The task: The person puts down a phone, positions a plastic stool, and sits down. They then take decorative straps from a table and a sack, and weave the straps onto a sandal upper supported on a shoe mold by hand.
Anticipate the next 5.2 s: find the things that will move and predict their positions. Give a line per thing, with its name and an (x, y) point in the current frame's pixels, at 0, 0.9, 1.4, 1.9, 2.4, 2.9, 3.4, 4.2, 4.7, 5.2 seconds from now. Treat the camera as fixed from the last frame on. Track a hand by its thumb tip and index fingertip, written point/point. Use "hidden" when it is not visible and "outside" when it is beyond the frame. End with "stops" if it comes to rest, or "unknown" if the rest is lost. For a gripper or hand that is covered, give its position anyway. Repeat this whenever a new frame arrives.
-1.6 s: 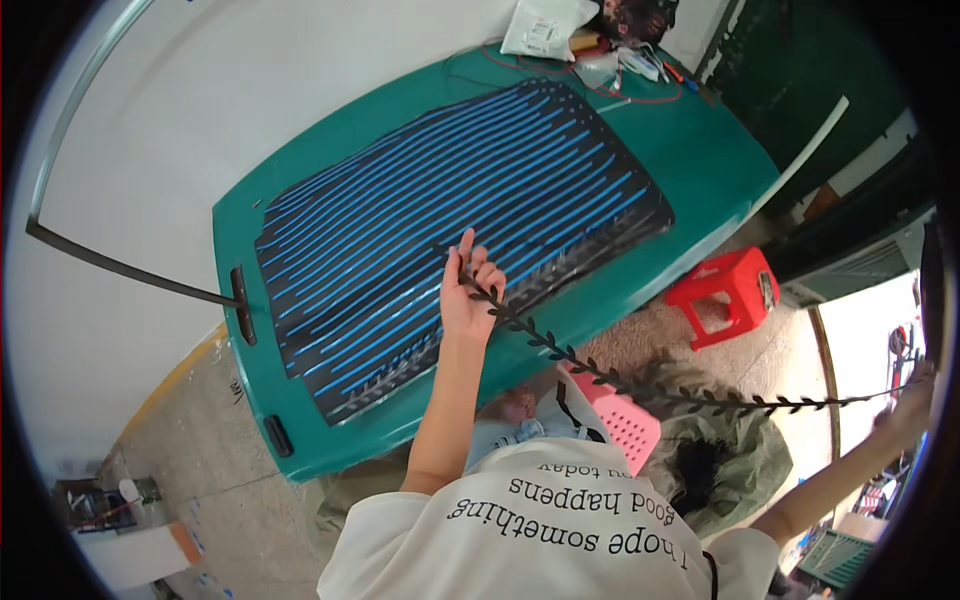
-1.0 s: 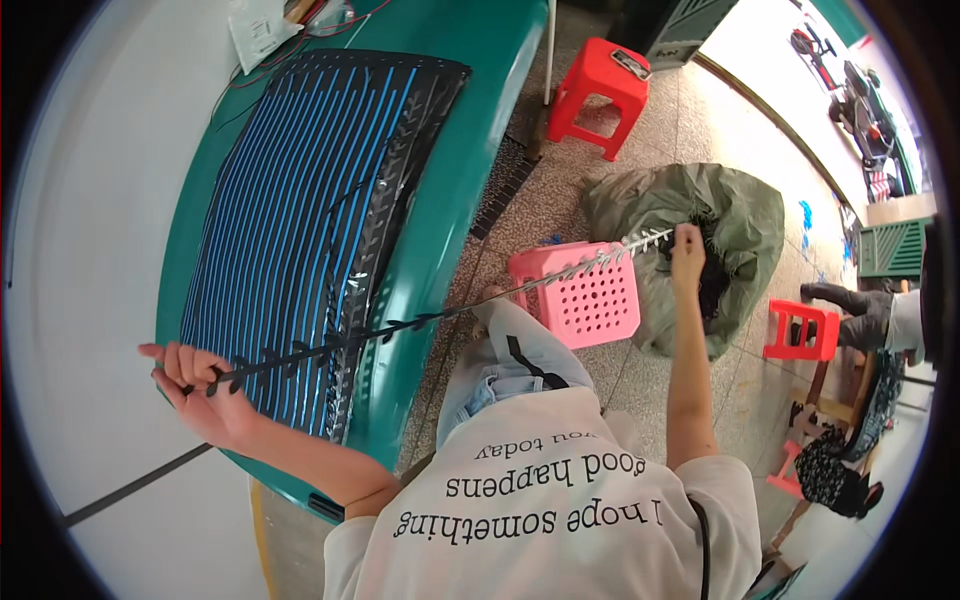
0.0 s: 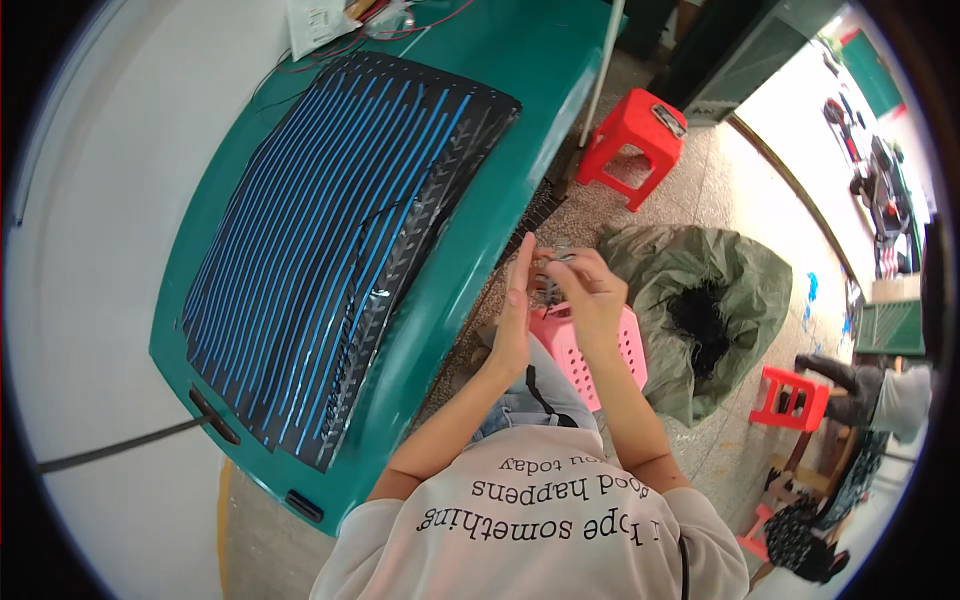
leaf-shaped rhinestone strap: (546, 277) (521, 438) (497, 544) (455, 547) (488, 575) (548, 563) (633, 563) outside outside (396, 583)
black coiled strap: hidden hidden hidden hidden outside (489, 585) outside outside (454, 565) (479, 518)
black coiled strap: hidden hidden hidden hidden hidden outside (350, 566) (349, 499) stops
left hand: (511, 292)/(532, 241) (452, 564)/(451, 579) (454, 554)/(449, 552) (427, 570)/(429, 566) outside outside outside outside (428, 588)/(431, 583) (453, 546)/(450, 548)
right hand: (553, 272)/(557, 266) (618, 441)/(589, 411) outside outside outside (601, 597)/(581, 591) (689, 583)/(672, 578) outside outside (396, 588)/(391, 583)

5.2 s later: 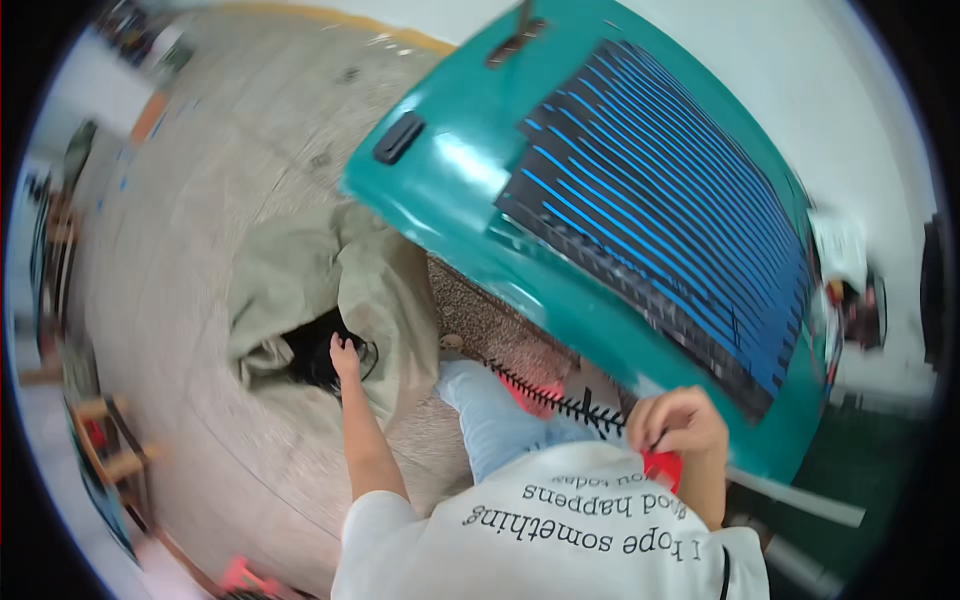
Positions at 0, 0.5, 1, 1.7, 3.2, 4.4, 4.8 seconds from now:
leaf-shaped rhinestone strap: (562, 405) (544, 363) (512, 383) (520, 468) (639, 474) (643, 485) (651, 488)
pink plastic stool: (537, 393) (526, 392) (520, 404) (538, 415) stops
black coiled strap: (360, 357) (373, 351) (373, 351) (345, 367) (618, 423) (604, 463) (624, 462)
left hand: (348, 340)/(339, 332) (537, 419)/(540, 395) (521, 419)/(524, 406) (350, 370)/(347, 370) (619, 462)/(620, 463) (638, 447)/(639, 440) (668, 463)/(666, 461)
right hand: (658, 452)/(654, 438) (563, 390)/(562, 382) (553, 408)/(556, 403) (554, 508)/(569, 498) (638, 474)/(638, 469) (637, 489)/(645, 487) (653, 485)/(661, 485)

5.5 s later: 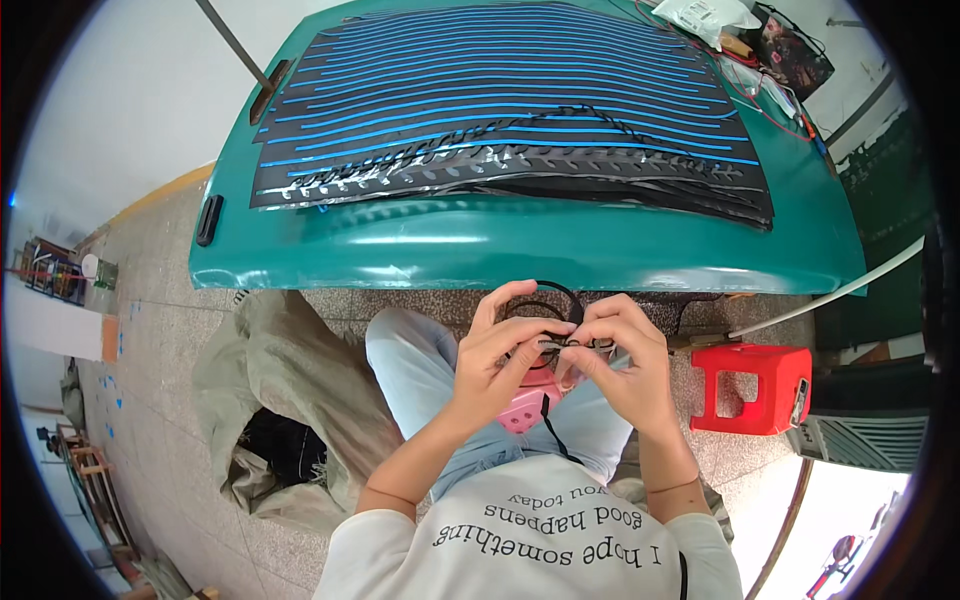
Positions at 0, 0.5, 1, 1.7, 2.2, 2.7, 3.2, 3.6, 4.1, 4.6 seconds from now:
leaf-shaped rhinestone strap: (567, 345) (561, 350) (554, 350) (544, 358) (547, 349) (524, 341) (532, 356) (539, 369) (542, 368) (574, 336)
black coiled strap: (543, 318) (518, 335) (514, 340) (499, 341) (515, 315) (489, 348) (505, 364) (518, 377) (534, 396) (550, 359)
left hand: (541, 338)/(555, 325) (532, 388)/(548, 379) (528, 396)/(543, 388) (515, 393)/(529, 380) (524, 353)/(528, 337) (484, 313)/(487, 314) (482, 329)/(486, 338) (477, 345)/(496, 352) (467, 324)/(489, 353) (544, 351)/(543, 326)
right hand: (571, 355)/(581, 341) (552, 401)/(563, 384) (560, 406)/(555, 391) (544, 407)/(543, 388) (536, 381)/(551, 341) (553, 373)/(552, 345) (582, 370)/(592, 355) (584, 375)/(596, 358) (579, 372)/(581, 343) (569, 348)/(572, 330)

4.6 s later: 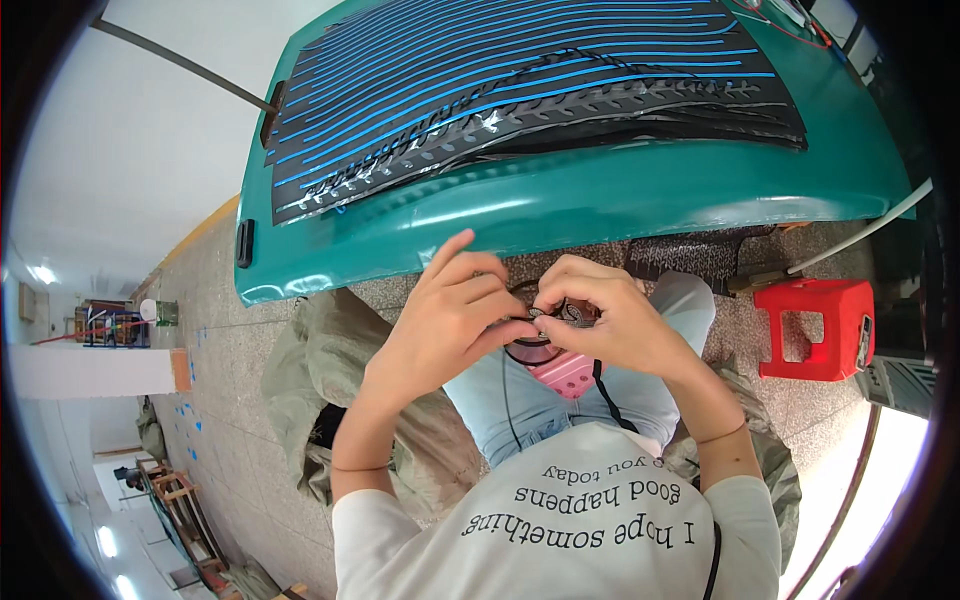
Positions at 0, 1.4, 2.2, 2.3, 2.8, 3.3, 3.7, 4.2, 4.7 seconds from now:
leaf-shaped rhinestone strap: (552, 315) (540, 355) (537, 368) (536, 370) (562, 322) (561, 350) (549, 356) (549, 366) (550, 370)
black coiled strap: (528, 342) (537, 378) (536, 390) (538, 392) (545, 301) (523, 311) (529, 353) (532, 361) (535, 377)
left hand: (522, 334)/(518, 308) (489, 367)/(492, 354) (481, 379)/(486, 367) (481, 381)/(492, 365) (527, 345)/(527, 327) (506, 354)/(504, 338) (496, 384)/(499, 364) (492, 387)/(492, 366) (493, 406)/(492, 382)
right hand: (547, 328)/(549, 309) (576, 361)/(558, 336) (574, 364)/(562, 345) (569, 364)/(564, 347) (571, 311)/(577, 278) (614, 366)/(630, 353) (605, 338)/(621, 324) (607, 380)/(632, 356) (602, 366)/(623, 342)

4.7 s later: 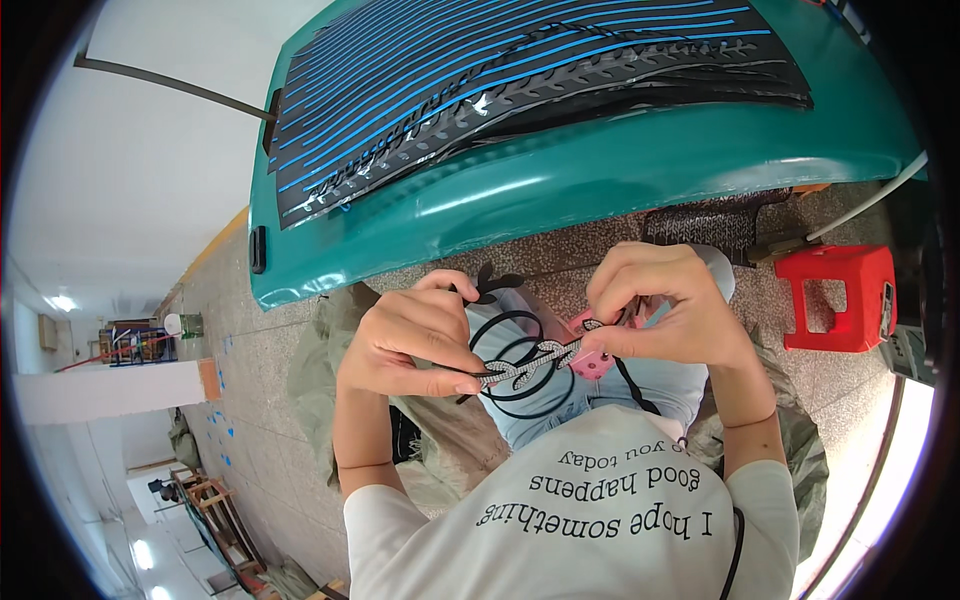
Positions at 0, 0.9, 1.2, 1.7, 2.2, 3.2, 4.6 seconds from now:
leaf-shaped rhinestone strap: (537, 360) (537, 320) (553, 304) (557, 335) (546, 349) (541, 325) (530, 313)
black coiled strap: (521, 367) (536, 340) (538, 311) (541, 337) (539, 375) (557, 358) (555, 367)
left hand: (478, 399)/(476, 374) (529, 338)/(522, 317) (521, 332)/(511, 320) (508, 361)/(510, 343) (495, 391)/(498, 368) (515, 355)/(515, 346) (506, 361)/(506, 346)
right hand: (595, 353)/(616, 327) (556, 332)/(583, 323) (564, 320)/(576, 295) (605, 332)/(620, 313) (585, 336)/(594, 305) (599, 331)/(604, 312) (578, 313)/(561, 282)

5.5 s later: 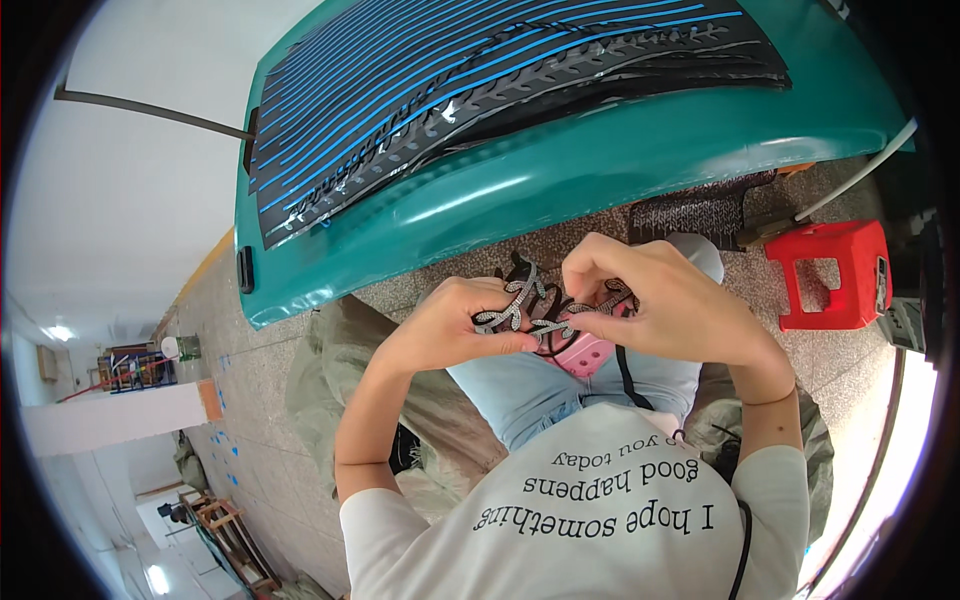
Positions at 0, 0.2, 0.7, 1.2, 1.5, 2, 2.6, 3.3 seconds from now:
leaf-shaped rhinestone strap: (525, 312) (524, 319) (522, 332) (504, 321) (522, 321) (510, 320) (514, 323) (508, 350)
black coiled strap: (555, 345) (556, 349) (555, 365) (547, 345) (554, 348) (555, 351) (518, 346) (490, 359)
left hand: (530, 357)/(519, 333) (526, 365)/(514, 340) (522, 383)/(516, 357) (514, 367)/(508, 348) (518, 358)/(522, 343) (518, 354)/(522, 345) (495, 362)/(493, 352) (464, 400)/(452, 387)
right hand: (583, 330)/(582, 287) (581, 327)/(588, 286) (563, 329)/(565, 294) (553, 329)/(530, 282) (558, 324)/(536, 279) (543, 333)/(511, 285) (560, 269)/(553, 284) (584, 268)/(588, 258)

